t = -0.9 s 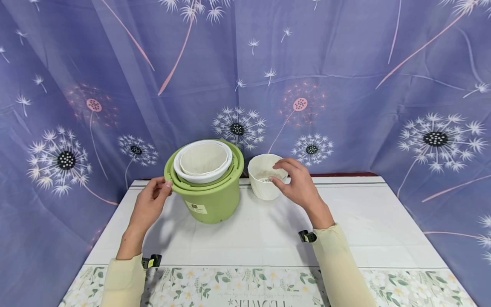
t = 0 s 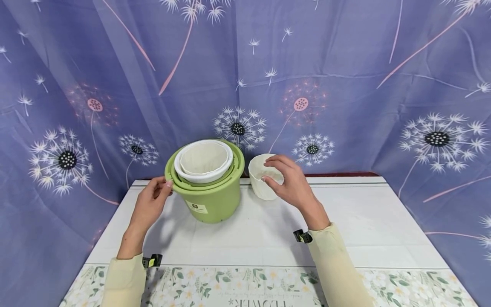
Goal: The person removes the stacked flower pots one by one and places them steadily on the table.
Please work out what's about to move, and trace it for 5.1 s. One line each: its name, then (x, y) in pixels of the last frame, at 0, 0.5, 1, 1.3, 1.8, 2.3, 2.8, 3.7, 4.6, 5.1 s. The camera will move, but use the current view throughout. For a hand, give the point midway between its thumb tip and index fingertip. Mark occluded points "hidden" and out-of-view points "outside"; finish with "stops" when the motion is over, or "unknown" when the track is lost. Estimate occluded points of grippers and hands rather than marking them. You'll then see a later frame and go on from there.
right hand: (266, 172) (258, 170) (250, 166) (245, 165) (234, 163) (224, 166) (219, 169) stops

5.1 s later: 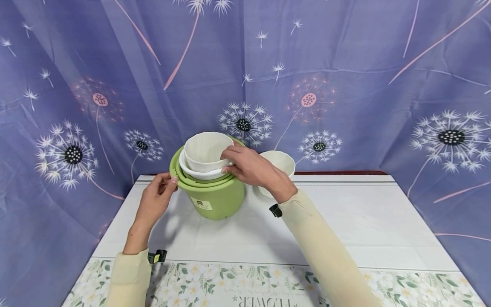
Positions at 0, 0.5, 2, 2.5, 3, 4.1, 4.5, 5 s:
cream faceted flower pot: (209, 153) (208, 152) (208, 146) (209, 143) (209, 141) (214, 132) (221, 130) (226, 131)
right hand: (225, 168) (225, 163) (225, 155) (225, 151) (226, 149) (231, 144) (236, 144) (242, 144)

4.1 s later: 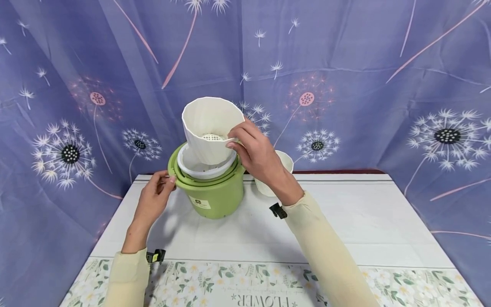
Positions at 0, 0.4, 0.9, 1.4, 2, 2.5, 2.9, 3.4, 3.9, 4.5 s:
cream faceted flower pot: (213, 131) (219, 129) (225, 130) (229, 129) (239, 130) (247, 133) (253, 136) (261, 138) (266, 139) (278, 140)
right hand: (230, 142) (235, 142) (240, 143) (244, 144) (254, 147) (261, 151) (267, 154) (275, 157) (279, 159) (289, 160)

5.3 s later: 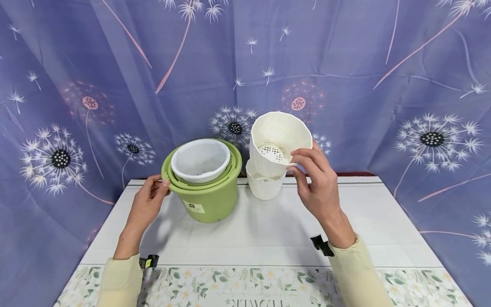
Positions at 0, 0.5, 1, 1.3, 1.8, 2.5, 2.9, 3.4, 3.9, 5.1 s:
cream faceted flower pot: (280, 145) (287, 147) (296, 148) (301, 149) (313, 147) (320, 147) (321, 149) (321, 150) (321, 153) (317, 159)
right hand: (291, 165) (298, 167) (306, 169) (312, 168) (322, 167) (329, 166) (330, 164) (329, 164) (328, 166) (324, 172)

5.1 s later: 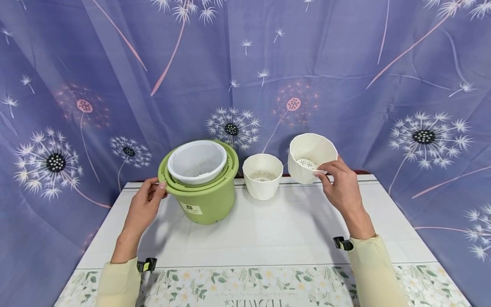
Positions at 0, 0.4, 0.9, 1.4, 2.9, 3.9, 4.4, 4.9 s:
cream faceted flower pot: (312, 159) (311, 162) (310, 165) (308, 168) (306, 174) stops
right hand: (320, 171) (319, 173) (318, 176) (316, 178) stops

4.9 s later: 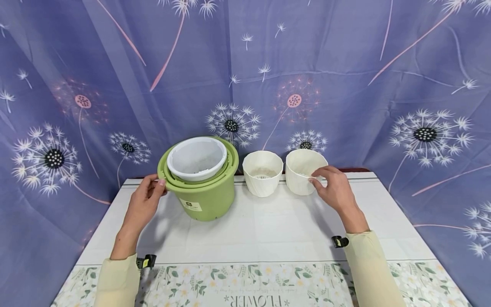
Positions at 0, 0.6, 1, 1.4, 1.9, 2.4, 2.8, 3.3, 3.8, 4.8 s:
right hand: (315, 178) (317, 175) (316, 174) (315, 173) (313, 173) (310, 173) (308, 173) (304, 173) (300, 174) (285, 175)

